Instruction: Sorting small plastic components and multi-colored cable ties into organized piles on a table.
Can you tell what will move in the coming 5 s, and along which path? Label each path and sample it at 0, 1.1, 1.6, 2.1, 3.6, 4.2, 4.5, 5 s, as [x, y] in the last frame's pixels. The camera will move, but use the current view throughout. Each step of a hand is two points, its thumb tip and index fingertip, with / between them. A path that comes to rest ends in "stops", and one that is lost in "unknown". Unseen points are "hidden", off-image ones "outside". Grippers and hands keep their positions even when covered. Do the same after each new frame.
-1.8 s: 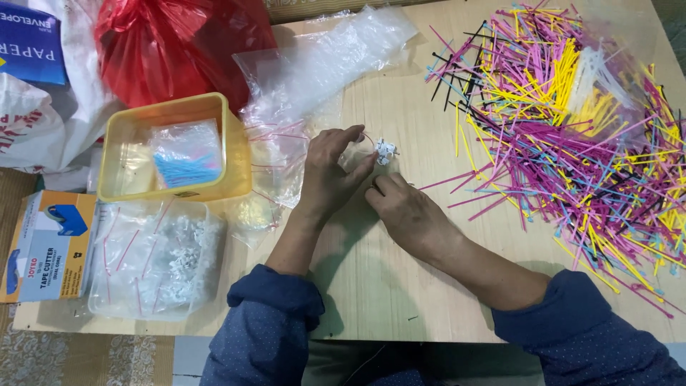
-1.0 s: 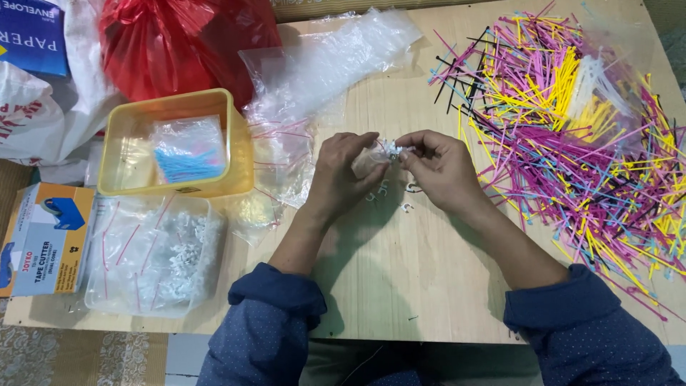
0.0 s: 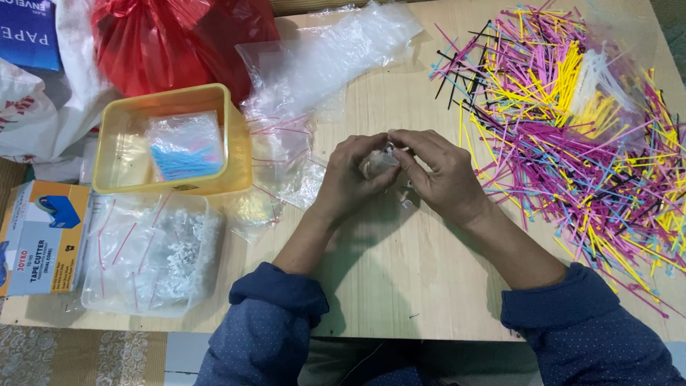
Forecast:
small clear zip bag: [379, 163] [361, 152] [360, 152] [361, 152] [381, 165] [363, 150] [365, 153] [381, 156]
handful of small white cable clips: [383, 159] [360, 156] [360, 156] [360, 156] [384, 163] [364, 151] [366, 154] [384, 156]
left hand: [401, 170]/[389, 135] [381, 155]/[366, 122] [379, 153]/[365, 124] [380, 154]/[366, 123] [403, 172]/[394, 136] [382, 152]/[366, 122] [385, 155]/[369, 124] [403, 161]/[381, 119]
right hand: [396, 150]/[389, 137] [374, 208]/[371, 198] [384, 203]/[380, 213] [380, 191]/[376, 192] [402, 153]/[392, 142] [390, 204]/[385, 200] [390, 194]/[385, 182] [411, 144]/[403, 122]

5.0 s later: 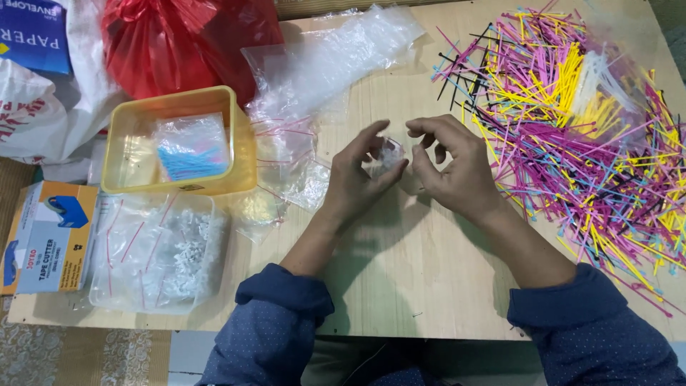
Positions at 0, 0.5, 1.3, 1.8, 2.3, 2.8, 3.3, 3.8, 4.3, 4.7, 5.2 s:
small clear zip bag: [386, 159] [396, 174] [385, 194] [334, 219] [129, 270] hidden hidden hidden hidden hidden hidden
small clear zip bag: hidden hidden hidden hidden hidden [300, 194] [341, 185] [379, 170] [375, 176] stops
handful of small white cable clips: [388, 159] [398, 176] [385, 196] hidden hidden hidden hidden hidden hidden hidden hidden
left hand: [407, 163]/[386, 122] [384, 152]/[373, 165] [373, 174]/[371, 179] [319, 210]/[321, 207] [121, 250]/[87, 235] [299, 210]/[282, 192] [330, 204]/[333, 204] [382, 185]/[375, 134] [380, 196]/[377, 147] [389, 189]/[374, 142] [391, 194]/[378, 150]
right hand: [416, 146]/[407, 125] [393, 170]/[392, 154] [394, 196]/[383, 184] [341, 219]/[338, 212] [193, 244]/[188, 230] [374, 191]/[371, 181] [374, 195]/[373, 195] [390, 172]/[390, 175] [387, 173]/[384, 179] [385, 177]/[383, 185] [394, 166]/[387, 182]

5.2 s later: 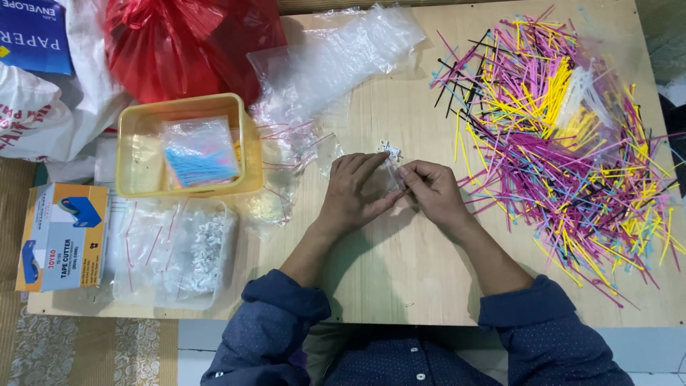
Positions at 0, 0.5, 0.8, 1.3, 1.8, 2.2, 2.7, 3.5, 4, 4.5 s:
small clear zip bag: [386, 180] [388, 182] [388, 184] [377, 183] [358, 173] [357, 173] [358, 178] [361, 179] [362, 178] [354, 174]
bunch of small white cable clips: [389, 151] [389, 151] [389, 151] [389, 151] [382, 154] [384, 158] [387, 163] [378, 165] [373, 166] [355, 171]
left hand: [400, 195]/[389, 153] [401, 196]/[393, 155] [399, 199]/[393, 163] [390, 190]/[383, 161] [371, 179]/[355, 149] [371, 177]/[354, 148] [375, 182]/[363, 153] [381, 187]/[369, 159] [380, 186]/[368, 158] [375, 179]/[358, 150]
right hand: [403, 169]/[396, 183] [398, 174]/[395, 177] [399, 181]/[397, 181] [404, 171]/[395, 170] [395, 175]/[370, 160] [390, 169]/[388, 180] [393, 163]/[386, 149] [377, 170]/[372, 158] [380, 162]/[370, 155] [389, 182]/[363, 160]

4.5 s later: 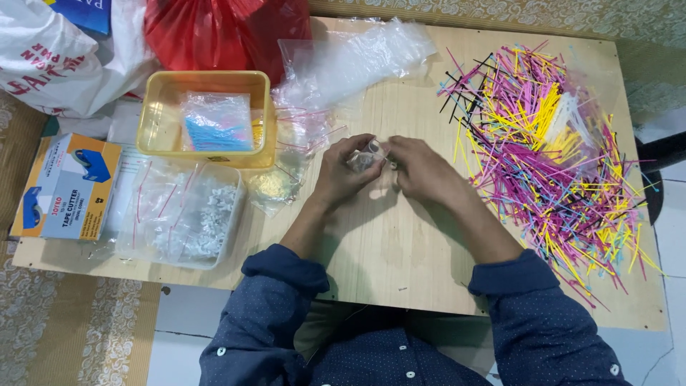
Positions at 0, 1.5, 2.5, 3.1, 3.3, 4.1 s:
small clear zip bag: [366, 160] [370, 164] [384, 184] [206, 213] [180, 218] hidden
bunch of small white cable clips: [364, 161] [368, 166] [385, 183] [209, 210] [186, 219] hidden
left hand: [385, 165]/[373, 138] [389, 172]/[380, 145] [371, 169]/[369, 169] [183, 193]/[185, 188] [166, 213]/[144, 196] [453, 183]/[457, 167]
right hand: [397, 170]/[375, 148] [396, 152]/[387, 139] [381, 197]/[377, 172] [212, 219]/[209, 200] [221, 233]/[224, 215] [530, 160]/[529, 154]

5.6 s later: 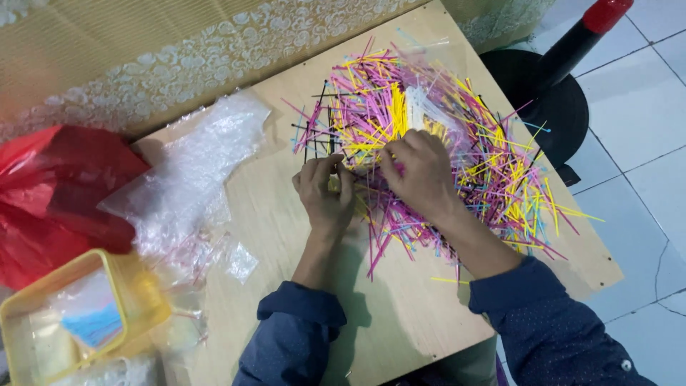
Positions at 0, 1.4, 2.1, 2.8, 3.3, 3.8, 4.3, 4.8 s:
small bunch of pink cable ties: [355, 172] [332, 236] [341, 250] [305, 226] [301, 220] [291, 221] [300, 232] [297, 235]
light blue cable tie: hidden hidden hidden [247, 312] [282, 292] [274, 296] stops
left hand: [341, 168]/[344, 160] [334, 233]/[337, 227] [341, 251]/[343, 238] [302, 230]/[308, 220] [304, 223]/[311, 214] [290, 220]/[301, 217] [295, 218]/[306, 217] [296, 217]/[302, 221]
right hand: [380, 152]/[386, 156] [402, 223]/[411, 226] [392, 235]/[397, 230] [322, 241]/[320, 239] [323, 224]/[327, 226] [331, 217]/[336, 216] [322, 212]/[321, 209] [303, 230]/[300, 229]

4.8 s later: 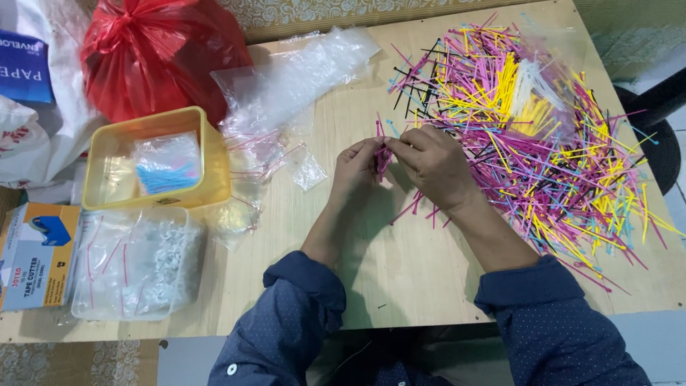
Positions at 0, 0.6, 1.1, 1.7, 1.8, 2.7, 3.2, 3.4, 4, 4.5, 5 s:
small bunch of pink cable ties: [382, 151] [384, 151] [402, 148] [390, 142] [387, 142] [373, 167] [366, 180] stops
pink cable tie: [405, 210] [405, 210] [405, 210] [405, 210] [405, 210] [405, 210] [422, 193] [422, 193] [422, 193] [403, 209] [388, 193]
left hand: [382, 139]/[387, 144] [386, 136]/[393, 141] [400, 150]/[401, 140] [388, 145]/[396, 142] [386, 144]/[396, 142] [369, 183]/[359, 162] [404, 212]/[402, 202] [393, 214]/[399, 204] [396, 225]/[401, 222] [391, 210]/[382, 214] [385, 213]/[391, 201]
right hand: [392, 145]/[389, 143] [401, 139]/[396, 141] [398, 161]/[400, 178] [397, 168]/[391, 169] [400, 152]/[395, 150] [446, 146]/[445, 144] [438, 189]/[441, 198] [439, 192]/[443, 201] [438, 195]/[442, 203] [414, 202]/[424, 212] [407, 201]/[411, 209]

